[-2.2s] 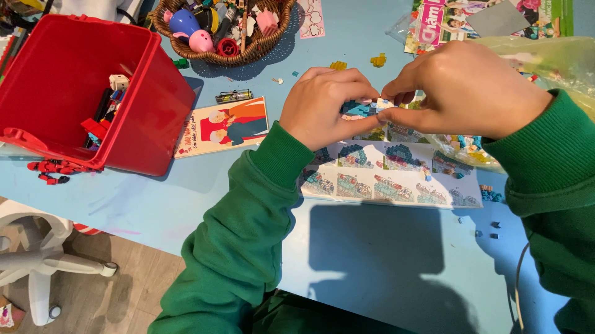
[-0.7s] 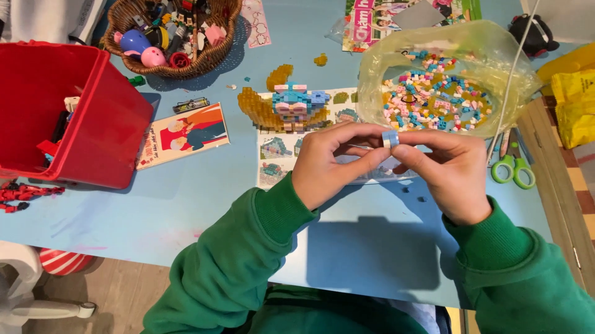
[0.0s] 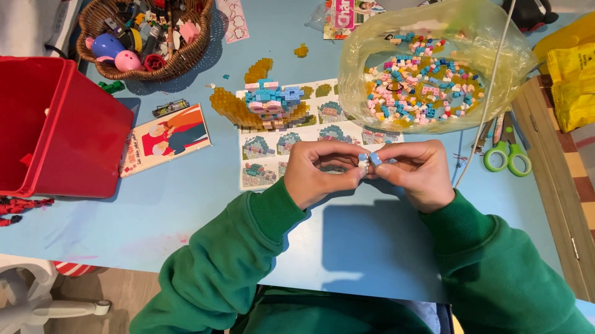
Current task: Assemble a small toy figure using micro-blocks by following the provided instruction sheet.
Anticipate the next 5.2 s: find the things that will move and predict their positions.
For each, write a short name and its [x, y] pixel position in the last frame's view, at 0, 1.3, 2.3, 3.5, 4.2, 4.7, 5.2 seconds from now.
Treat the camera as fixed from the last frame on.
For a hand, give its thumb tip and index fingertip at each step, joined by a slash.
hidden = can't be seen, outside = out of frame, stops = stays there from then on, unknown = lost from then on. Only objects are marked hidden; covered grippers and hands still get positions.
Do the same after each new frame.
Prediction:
blue and pink micro-block figure with golden crescent: [266, 102] [266, 102] [266, 102] [274, 82] [278, 79] stops
small blue and white block cluster: [363, 161] [320, 182] [328, 223] [316, 69] [316, 70] [313, 73] hidden
small blue and white block cluster: [375, 160] [360, 185] stops
left hand: [367, 176]/[364, 152] [320, 196]/[319, 172] [317, 237]/[318, 215] [268, 95]/[252, 59] [271, 97]/[258, 64] stops
right hand: [372, 171]/[373, 156] [348, 205]/[342, 181] [330, 229]/[339, 215] [325, 73]/[330, 65] [324, 76]/[324, 65] [321, 81]/[324, 62] [307, 70]/[305, 73]

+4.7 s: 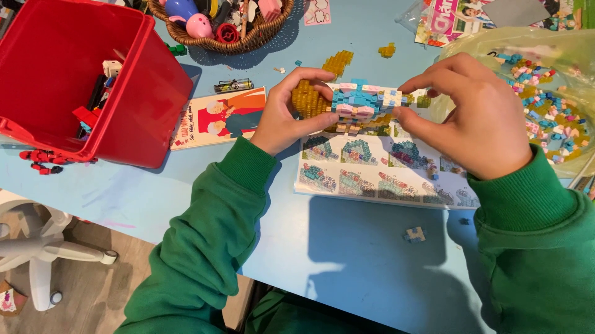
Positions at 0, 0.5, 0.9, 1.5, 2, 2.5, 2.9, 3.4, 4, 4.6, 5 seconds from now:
blue and pink micro-block figure with golden crescent: [355, 104] [356, 104] [355, 103] [356, 102] [358, 103] [359, 112] [367, 109] [355, 108] [351, 107] stops
small blue and white block cluster: [391, 98] hidden hidden hidden [386, 96] [390, 104] [382, 107] [375, 108] [380, 98] [377, 102] [377, 109]
left hand: [336, 117]/[331, 78] [338, 117]/[333, 79] [337, 116]/[328, 90] [338, 116]/[325, 94] [338, 114]/[326, 93] [363, 122]/[364, 81] [360, 103]/[378, 91] [360, 111]/[373, 96] [368, 117]/[349, 66] [354, 113]/[346, 81] [354, 117]/[344, 85]
right hand: [399, 111]/[407, 89] [388, 95]/[381, 95] [388, 94]/[381, 103] [384, 94]/[378, 105] [391, 93]/[381, 96] [396, 101]/[390, 110] [389, 96]/[378, 103] [381, 97]/[369, 105] [377, 102]/[369, 107] [375, 103]/[372, 115] [373, 102]/[369, 112]

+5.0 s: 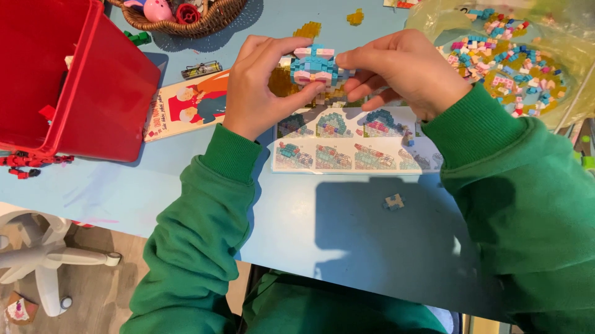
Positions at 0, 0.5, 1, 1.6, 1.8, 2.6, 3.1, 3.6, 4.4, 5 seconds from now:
blue and pink micro-block figure with golden crescent: [313, 70] [306, 88] stops
small blue and white block cluster: [393, 201] [393, 201] [390, 213] [385, 220] [384, 222] [385, 212] [381, 217] [377, 214] [382, 217] [375, 217]
left hand: [323, 81]/[308, 46] [293, 88]/[261, 34] [368, 216]/[366, 202] [375, 220]/[373, 213] [372, 220]/[370, 215] [387, 222]/[384, 211] [382, 226]/[379, 217] [380, 224]/[379, 214] [384, 230]/[378, 217] [375, 228]/[373, 215]
right hand: [339, 61]/[338, 74] [406, 214]/[398, 188] [402, 214]/[402, 211] [395, 223]/[399, 215] [394, 225]/[397, 216] [397, 221]/[398, 209] [395, 225]/[395, 212] [393, 222]/[388, 208] [398, 227]/[392, 214] [390, 224]/[387, 217]

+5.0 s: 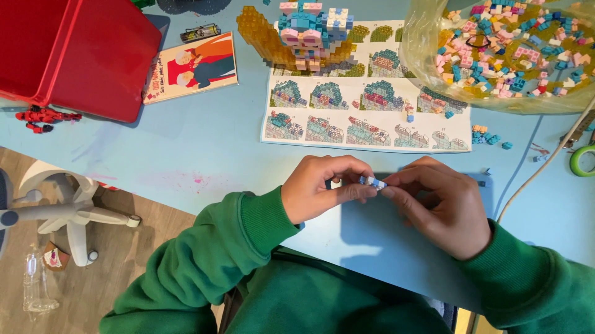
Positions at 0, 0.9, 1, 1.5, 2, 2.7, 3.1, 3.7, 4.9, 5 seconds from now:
small blue and white block cluster: [373, 183] [382, 174] [382, 175] [381, 174] [383, 181] [385, 180] [388, 173] [383, 176] [386, 174] [387, 173]
left hand: [371, 193]/[372, 181] [375, 181]/[377, 175] [376, 181]/[377, 175] [375, 179]/[371, 175] [375, 174]/[367, 179] [377, 177]/[369, 184] [380, 183]/[379, 173] [374, 184]/[369, 182] [379, 178]/[375, 176] [381, 181]/[376, 173]
right hand: [389, 192]/[387, 186] [389, 186]/[393, 171] [389, 186]/[394, 173] [393, 178]/[394, 171] [377, 195]/[392, 182] [382, 191]/[392, 178] [398, 182]/[395, 169] [392, 186]/[402, 176] [397, 183]/[392, 170] [397, 183]/[394, 170]

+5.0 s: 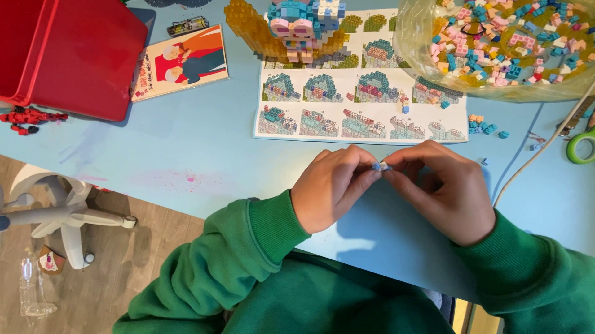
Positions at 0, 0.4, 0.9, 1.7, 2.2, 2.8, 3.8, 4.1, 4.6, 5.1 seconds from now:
small blue and white block cluster: [381, 166] [381, 175] [381, 183] [380, 185] [377, 177] [376, 177] [379, 166] stops
left hand: [375, 174]/[370, 167] [379, 176]/[372, 169] [372, 182]/[363, 182] [372, 184]/[366, 181] [369, 177]/[362, 183] [368, 182]/[356, 181] [361, 169]/[366, 176] [363, 168]/[362, 179] stops
right hand: [391, 176]/[388, 163] [388, 183]/[390, 169] [383, 192]/[385, 179] [381, 195]/[387, 183] [381, 197]/[383, 185] [377, 191]/[380, 182] [381, 184]/[384, 178] [382, 184]/[383, 179] [388, 177]/[382, 181] [385, 177]/[380, 180]

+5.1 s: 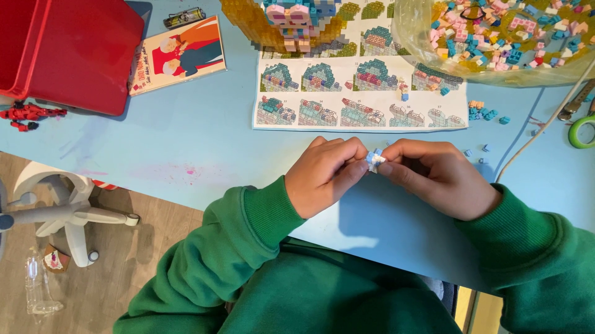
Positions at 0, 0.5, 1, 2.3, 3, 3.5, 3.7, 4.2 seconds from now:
small blue and white block cluster: [375, 160] [375, 164] [377, 163] [378, 159] [377, 153] [376, 150] [374, 149] [382, 147]
left hand: [365, 162]/[359, 173] [371, 169]/[352, 175] [371, 167]/[357, 176] [368, 162]/[370, 177] [367, 158]/[353, 166] [368, 155]/[352, 165] [365, 156]/[350, 165] [374, 151]/[357, 162]
right hand: [384, 168]/[379, 172] [377, 178]/[378, 172] [378, 181]/[378, 177] [393, 160]/[378, 157] [390, 162]/[389, 150] [382, 161]/[385, 151] [381, 157]/[384, 155] [394, 152]/[397, 153]

